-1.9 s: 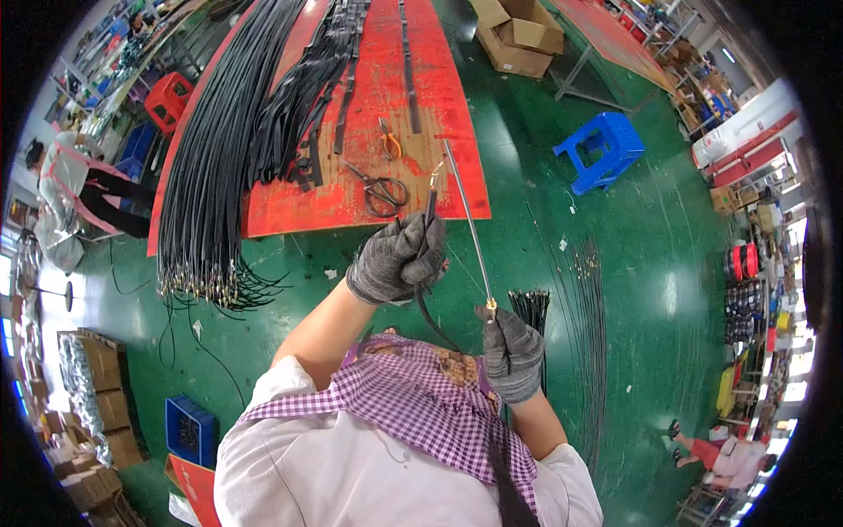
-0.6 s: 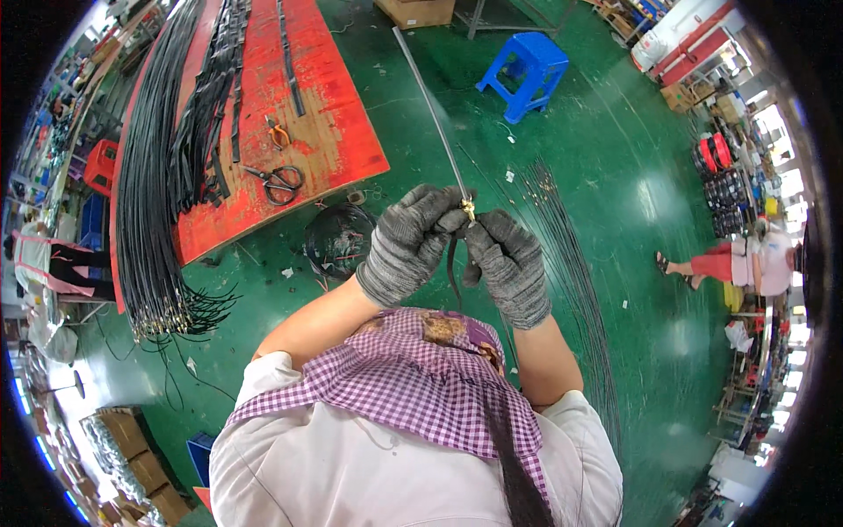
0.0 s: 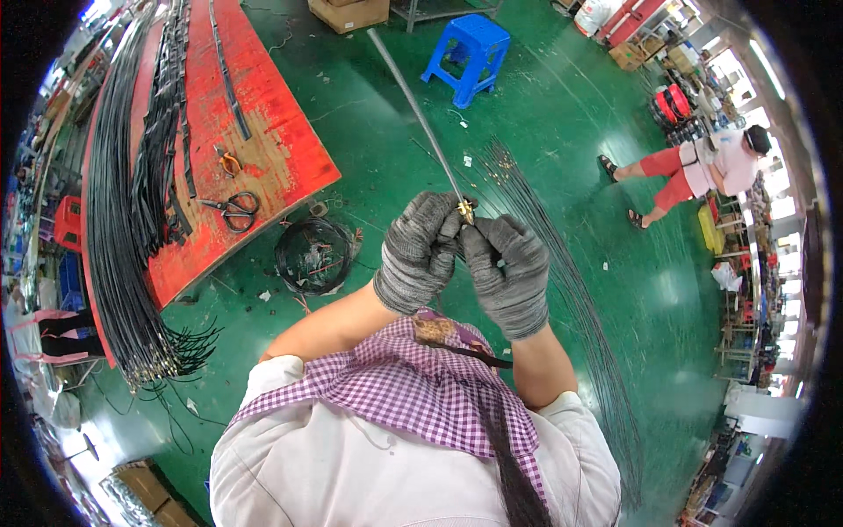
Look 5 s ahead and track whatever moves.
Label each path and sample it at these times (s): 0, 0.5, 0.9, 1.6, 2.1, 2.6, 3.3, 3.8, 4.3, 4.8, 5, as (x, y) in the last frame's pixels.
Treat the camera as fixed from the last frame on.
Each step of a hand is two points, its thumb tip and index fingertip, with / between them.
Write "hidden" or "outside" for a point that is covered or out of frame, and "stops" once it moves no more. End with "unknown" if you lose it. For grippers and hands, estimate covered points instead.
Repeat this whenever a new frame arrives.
thin gray cable with brass fitting: (465, 208) (463, 219) (482, 216) (490, 219) (502, 239) (480, 185) (469, 181) (409, 130) (233, 147) (184, 166) (203, 156)
black cable with wire terminals: (456, 231) (453, 244) (472, 259) (478, 255) (486, 282) (462, 222) (431, 271) (403, 266) (259, 234) (211, 262) (226, 244)
left hand: (453, 213)/(467, 203) (453, 224)/(467, 207) (466, 244)/(476, 215) (485, 255)/(491, 241) (492, 274)/(508, 276) (464, 246)/(459, 190) (439, 249)/(456, 218) (395, 180)/(427, 176) (242, 187)/(269, 170) (189, 195)/(207, 193) (209, 181)/(222, 185)
right hand: (473, 239)/(475, 232) (468, 253)/(478, 244) (484, 241)/(489, 232) (488, 245)/(477, 233) (493, 269)/(484, 252) (468, 210)/(466, 192) (457, 207)/(457, 194) (402, 162)/(399, 150) (233, 173)/(233, 168) (183, 184)/(188, 179) (200, 171)/(203, 169)

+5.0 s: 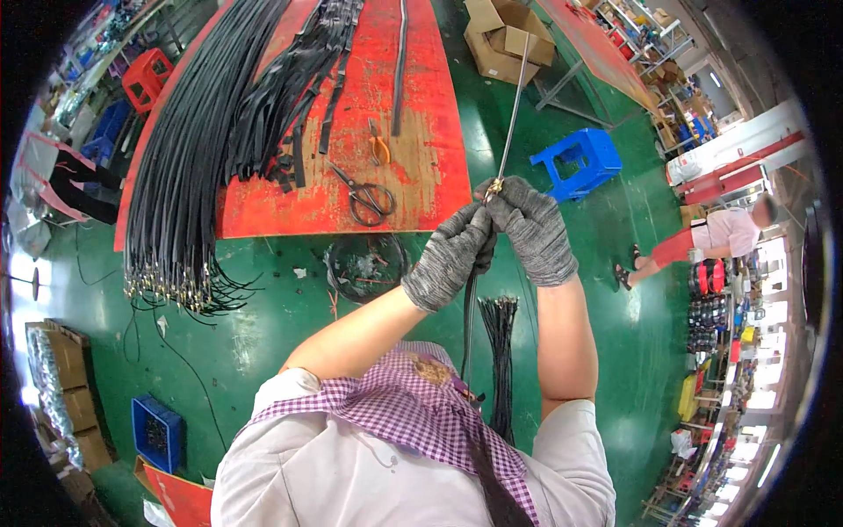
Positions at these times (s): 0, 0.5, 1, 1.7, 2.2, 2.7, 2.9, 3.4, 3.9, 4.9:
thin gray cable with brass fitting: (495, 187) (467, 204) (396, 222) (348, 225) (257, 159) (302, 163) (340, 165) (458, 204) (388, 226) (352, 227)
black cable with wire terminals: (470, 283) (470, 281) (434, 293) (384, 274) (300, 202) (329, 227) (373, 242) (475, 282) (427, 302) (355, 256)
orange-handled pliers: (378, 144) (378, 144) (378, 144) (378, 144) (366, 139) (363, 132) stops
pull wire with green cord loop: hidden hidden hidden hidden (418, 169) (418, 169) (418, 169) (418, 169) (418, 169) (418, 202)
left hand: (484, 213)/(493, 226) (473, 227)/(477, 224) (397, 226)/(405, 235) (353, 227)/(361, 233) (261, 166)/(267, 168) (306, 172)/(313, 175) (346, 169)/(355, 175) (470, 211)/(474, 220) (401, 233)/(409, 242) (351, 234)/(356, 236)
right hand: (491, 202)/(484, 196) (474, 214)/(469, 209) (487, 407)/(467, 401) (405, 235)/(407, 223) (353, 189)/(364, 163) (340, 243)/(327, 233) (376, 273)/(369, 261) (481, 325)/(477, 322) (450, 322)/(448, 315) (422, 201)/(424, 207)

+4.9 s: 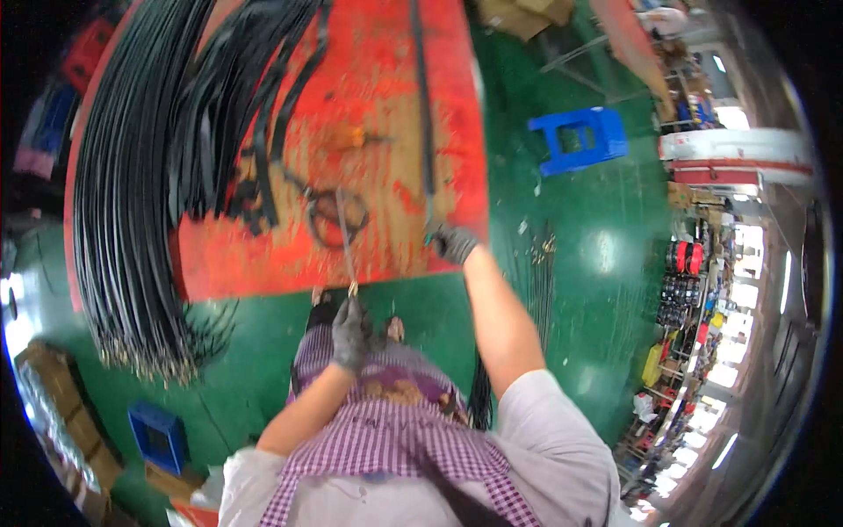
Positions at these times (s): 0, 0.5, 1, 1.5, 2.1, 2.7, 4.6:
thin gray cable with brass fitting: (353, 289) (377, 284) (431, 274) (418, 263) (432, 278) (440, 278) (389, 254)
pull wire with green cord loop: (429, 231) (450, 301) (473, 310) (466, 314) hidden hidden (431, 287)
left hand: (353, 298)/(360, 301) (382, 290)/(395, 295) (433, 282)/(451, 283) (416, 271)/(424, 280) (435, 287)/(436, 284) (446, 282)/(452, 297) (386, 260)/(397, 258)
right hand: (432, 221)/(434, 230) (425, 351)/(428, 338) (450, 364)/(440, 356) (454, 323)/(456, 290) (447, 293)/(445, 283) (450, 295)/(450, 289) (431, 286)/(416, 278)

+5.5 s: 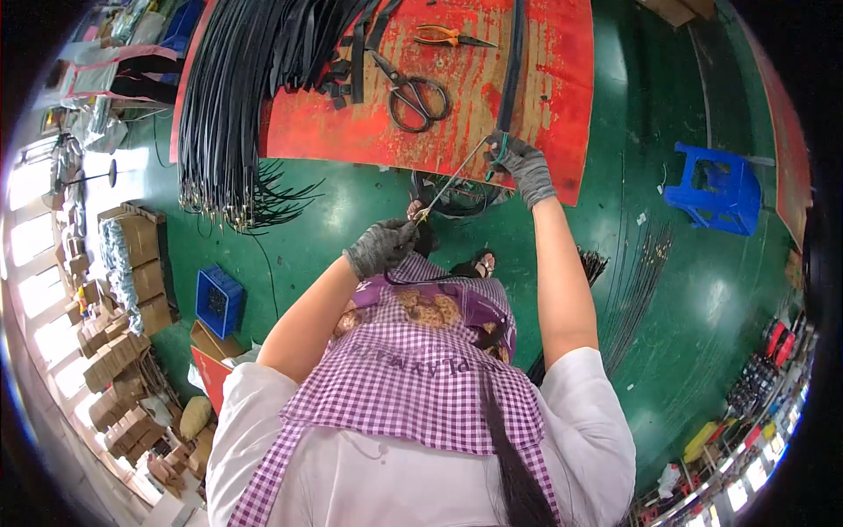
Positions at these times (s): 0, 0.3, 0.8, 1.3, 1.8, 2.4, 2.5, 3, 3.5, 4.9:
thin gray cable with brass fitting: (423, 213) (430, 220) (497, 200) (546, 251) (563, 300) (576, 314) (576, 312) (576, 297) (536, 298) (533, 235)
black cable with wire terminals: (402, 278) (405, 278) (441, 250) (522, 250) (504, 335) (555, 322) (556, 321) (564, 314) (531, 313) (530, 250)
long black sleeve tube: (512, 63) (512, 63) (512, 63) (512, 63) (512, 63) (512, 63) (512, 63) (512, 63) (540, 108) (530, 111)
pull wire with green cord loop: (499, 153) (495, 155) (488, 198) (534, 228) (561, 267) (576, 275) (575, 271) (571, 259) (533, 245) (504, 202)
left hand: (417, 235)/(418, 233) (416, 233)/(420, 235) (479, 212)/(484, 209) (526, 256)/(529, 253) (541, 307)/(560, 293) (551, 328)/(557, 320) (551, 328)/(559, 316) (524, 248)/(533, 235) (553, 88)/(555, 105) (559, 87)/(548, 105)
right hand: (497, 147)/(495, 136) (489, 159)/(482, 145) (477, 218)/(479, 199) (543, 264)/(542, 240) (548, 319)/(551, 291) (557, 329)/(558, 307) (559, 327)/(557, 304) (561, 311)/(550, 301) (544, 317)/(526, 331) (540, 249)/(524, 260)

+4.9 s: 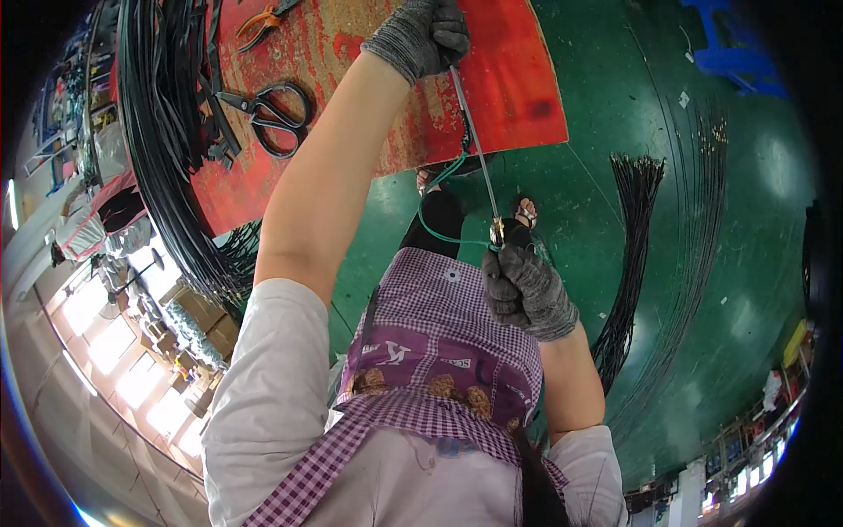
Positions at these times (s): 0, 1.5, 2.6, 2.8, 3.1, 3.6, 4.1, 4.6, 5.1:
thin gray cable with brass fitting: (498, 229) (457, 130) (407, 57) (394, 37) (388, 33) (354, 130) (366, 188) (338, 207) (340, 198)
black cable with wire terminals: (498, 257) (482, 228) (428, 191) (421, 169) (416, 163) (384, 133) (397, 167) (388, 67) (398, 102)
orange-handled pliers: (267, 21) (267, 21) (267, 21) (267, 21) (267, 21) (267, 21) (267, 21) (267, 21) (304, 2)
long black sleeve tube: (441, 26) (425, 26) outside outside outside outside outside outside outside
pull wire with green cord loop: (428, 198) (420, 144) (421, 74) (412, 54) (415, 55) hidden hidden hidden hidden
left hand: outside/(428, 7) outside/(426, 10) outside/(429, 19) outside/(425, 12) outside outside outside/(425, 15) outside (420, 27)/(422, 18)
right hand: (514, 250)/(493, 275) (469, 140)/(457, 163) (443, 79)/(434, 92) (432, 59)/(420, 73) (426, 64)/(411, 77) (396, 43)/(379, 55) (414, 75)/(406, 103) (394, 73)/(402, 49) (293, 11)/(305, 19)

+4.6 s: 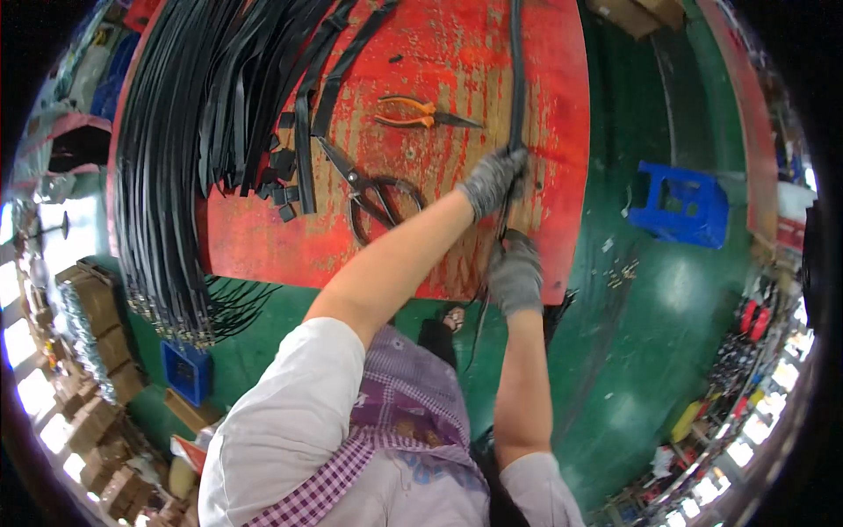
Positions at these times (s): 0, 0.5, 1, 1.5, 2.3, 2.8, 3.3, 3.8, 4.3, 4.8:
thin gray cable with brass fitting: (478, 329) (475, 322) (473, 315) (493, 316) (461, 342) (476, 309) (452, 355) (460, 372) (452, 406) (445, 364)
black cable with wire terminals: (499, 231) (493, 257) (487, 282) (491, 254) (478, 273) (480, 292) (463, 304) (444, 268) (460, 350) (446, 308)
orange-handled pliers: (427, 115) (438, 109) (551, 266) (508, 259) (500, 283) (493, 303) (493, 293) (495, 282) (495, 285) (479, 263)
long black sleeve tube: (518, 86) (518, 104) (511, 125) (507, 148) (502, 191) (504, 215) (504, 215) (493, 255) (502, 230) (524, 93)
left hand: (526, 157)/(529, 161) (514, 200)/(511, 188) (509, 215)/(515, 188) (504, 216)/(509, 186) (477, 306)/(482, 274) (463, 324)/(463, 315) (460, 341)/(453, 329) (423, 313)/(410, 302) (456, 383)/(464, 389) (450, 344)/(450, 343)
right hand: (504, 239)/(512, 223) (422, 108)/(422, 119) (546, 306)/(548, 270) (518, 280)/(489, 268) (489, 300)/(490, 292) (477, 318)/(478, 313) (483, 303)/(480, 309) (479, 295)/(479, 298) (484, 295)/(481, 303) (470, 274)/(467, 274)

